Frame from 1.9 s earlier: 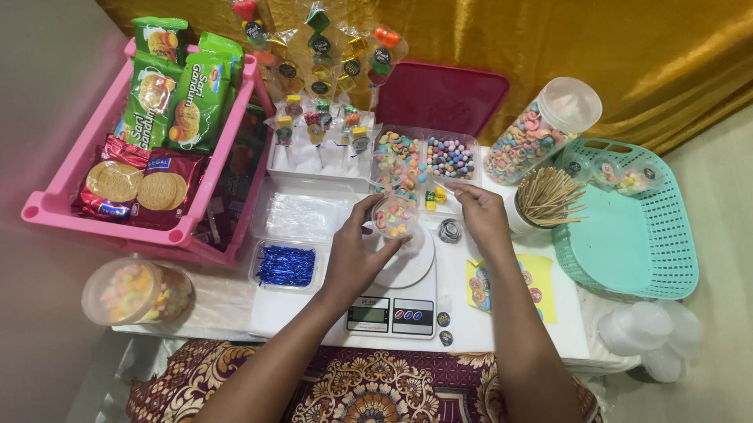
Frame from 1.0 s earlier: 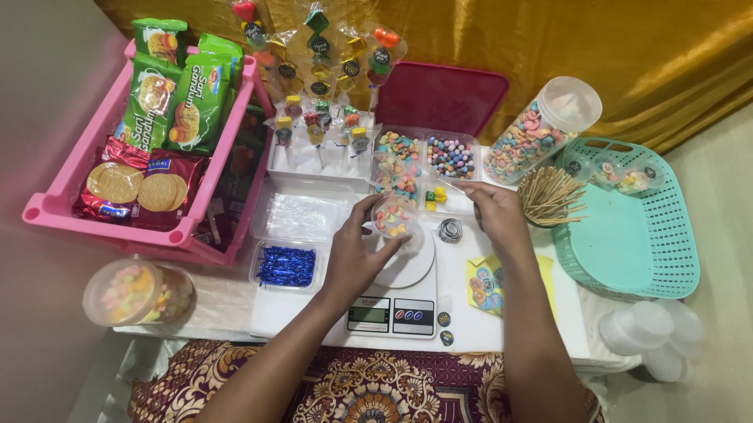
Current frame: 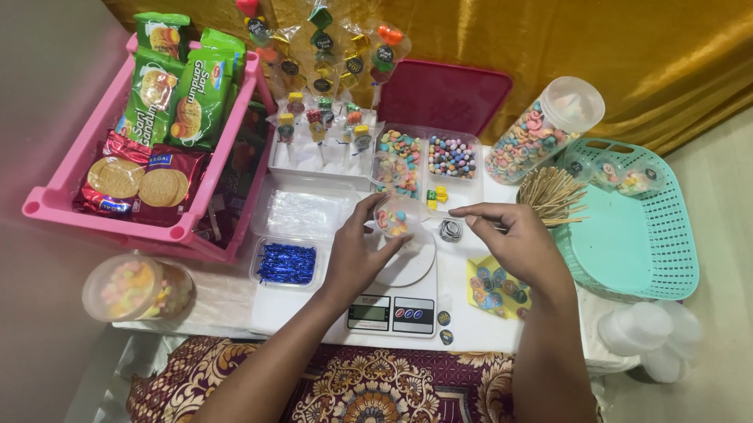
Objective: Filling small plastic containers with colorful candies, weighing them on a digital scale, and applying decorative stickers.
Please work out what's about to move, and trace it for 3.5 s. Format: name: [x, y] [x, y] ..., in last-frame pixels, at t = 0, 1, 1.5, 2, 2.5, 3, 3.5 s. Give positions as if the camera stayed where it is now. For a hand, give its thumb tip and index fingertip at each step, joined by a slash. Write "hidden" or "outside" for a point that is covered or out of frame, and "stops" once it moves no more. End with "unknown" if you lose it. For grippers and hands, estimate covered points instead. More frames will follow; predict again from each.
small clear plastic spoon: [428, 214] [418, 188] [422, 181] [440, 178] [426, 214] [425, 215] [428, 210]
right hand: [476, 221]/[457, 213] [446, 202]/[432, 194] [451, 197]/[437, 190] [481, 194]/[467, 185] [469, 222]/[450, 215] [466, 224]/[446, 216] [471, 229]/[451, 217]

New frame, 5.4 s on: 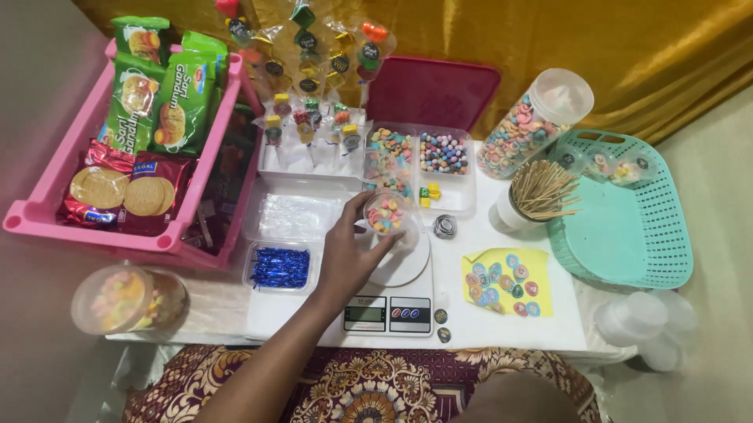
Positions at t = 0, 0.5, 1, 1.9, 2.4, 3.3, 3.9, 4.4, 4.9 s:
small clear plastic spoon: hidden hidden hidden hidden hidden [415, 184] [416, 189] [433, 189] [420, 221]

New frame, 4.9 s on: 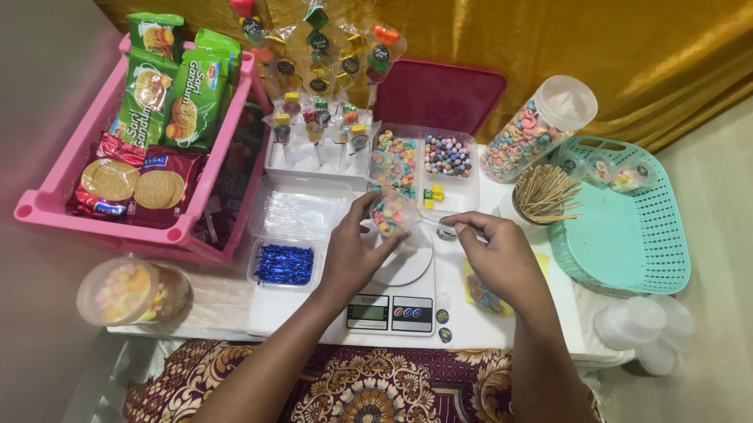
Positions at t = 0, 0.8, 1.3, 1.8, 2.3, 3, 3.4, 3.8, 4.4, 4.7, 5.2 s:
small clear plastic spoon: [422, 220] [437, 181] [416, 188] [414, 190] [417, 185] [420, 188] [424, 183] [440, 188] [427, 212] stops
right hand: [464, 233]/[446, 225] [470, 197]/[457, 186] [434, 209]/[427, 196] [434, 208]/[421, 197] [446, 201]/[432, 193] [452, 205]/[439, 197] [455, 202]/[441, 194] [481, 207]/[460, 197] [472, 228]/[452, 221] stops

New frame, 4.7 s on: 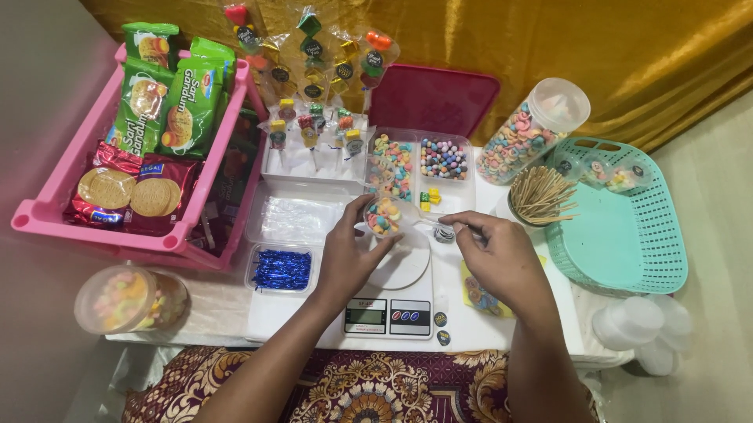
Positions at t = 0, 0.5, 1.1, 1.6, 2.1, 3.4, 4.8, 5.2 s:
small clear plastic cup with lid: [384, 217] [383, 217] [387, 218] [382, 215] [405, 229] [413, 237] [408, 254] [408, 255]
small clear plastic spoon: [420, 216] [422, 212] [435, 168] hidden hidden hidden hidden hidden
left hand: [400, 233]/[372, 192] [399, 233]/[372, 192] [401, 236]/[376, 192] [399, 231]/[371, 187] [421, 255]/[401, 204] [412, 253]/[400, 221] [393, 228]/[405, 257] [397, 230]/[402, 256]
right hand: [467, 234]/[446, 228] [468, 232]/[447, 223] [473, 194]/[455, 180] [429, 204]/[419, 181] [436, 199]/[420, 208] [419, 251]/[418, 219] [427, 233]/[413, 247] [420, 234]/[414, 251]

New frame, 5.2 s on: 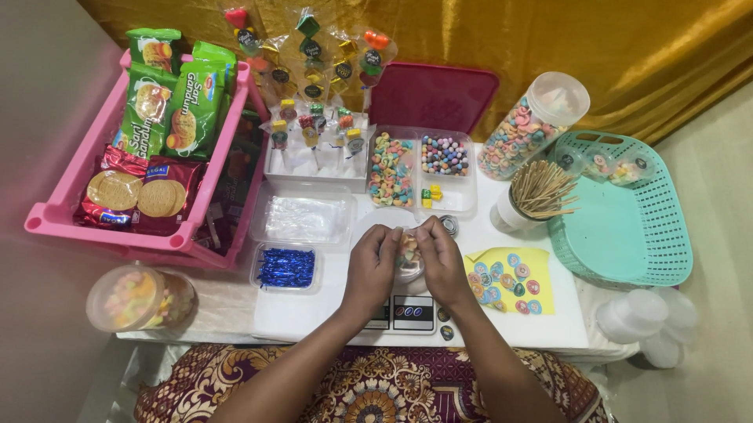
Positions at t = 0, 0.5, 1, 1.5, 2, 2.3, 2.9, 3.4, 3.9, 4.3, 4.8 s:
small clear plastic cup with lid: [407, 253] [410, 257] [408, 262] [400, 253] [374, 230] [376, 233] [376, 232] [380, 228] [379, 219] [381, 219] [388, 253]
left hand: [395, 228]/[401, 253] [398, 234]/[404, 259] [402, 234]/[401, 262] [388, 221]/[390, 252] [359, 205]/[367, 233] [362, 208]/[368, 234] [362, 206]/[370, 233] [368, 209]/[373, 220] [366, 210]/[363, 209] [368, 218]/[362, 211] [368, 232]/[367, 229]
right hand: [419, 231]/[413, 248] [421, 229]/[418, 248] [411, 237]/[415, 250] [433, 219]/[407, 229] [407, 312]/[418, 314] [405, 307]/[416, 315] [405, 302]/[416, 312] [399, 303]/[423, 313] [401, 301]/[423, 313] [408, 299]/[429, 312] [419, 286]/[437, 301]

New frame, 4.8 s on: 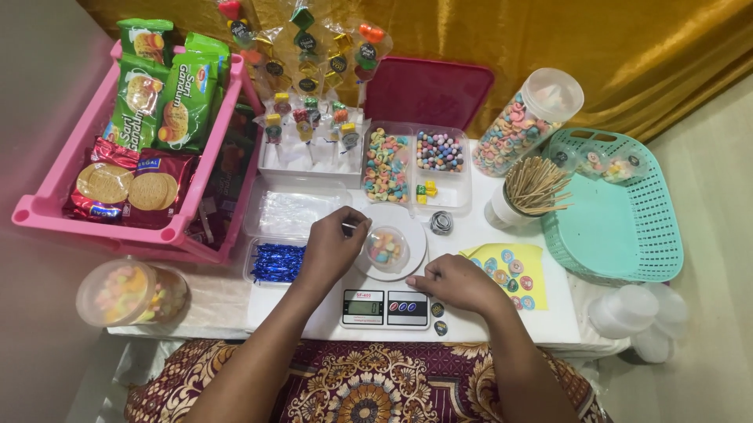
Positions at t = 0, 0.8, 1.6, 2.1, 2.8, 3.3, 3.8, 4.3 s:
small clear plastic cup with lid: [385, 247] [386, 248] [386, 248] [386, 248] [390, 245] [401, 242] stops
round blue sticker: [507, 255] [507, 255] [507, 255] [504, 253] [500, 250] [462, 214] [422, 235] [405, 242]
left hand: [366, 225]/[364, 223] [313, 191]/[317, 180] [326, 199]/[330, 189] [379, 227]/[371, 201] [389, 264]/[391, 209] [402, 263]/[407, 208] [405, 262]/[407, 207] [408, 262]/[409, 211]
right hand: [416, 280]/[433, 295] [428, 290]/[437, 305] [406, 299]/[415, 313] [506, 259]/[509, 247] [504, 249]/[490, 243] [472, 217]/[468, 201] [427, 233]/[427, 230] [406, 240]/[410, 235]

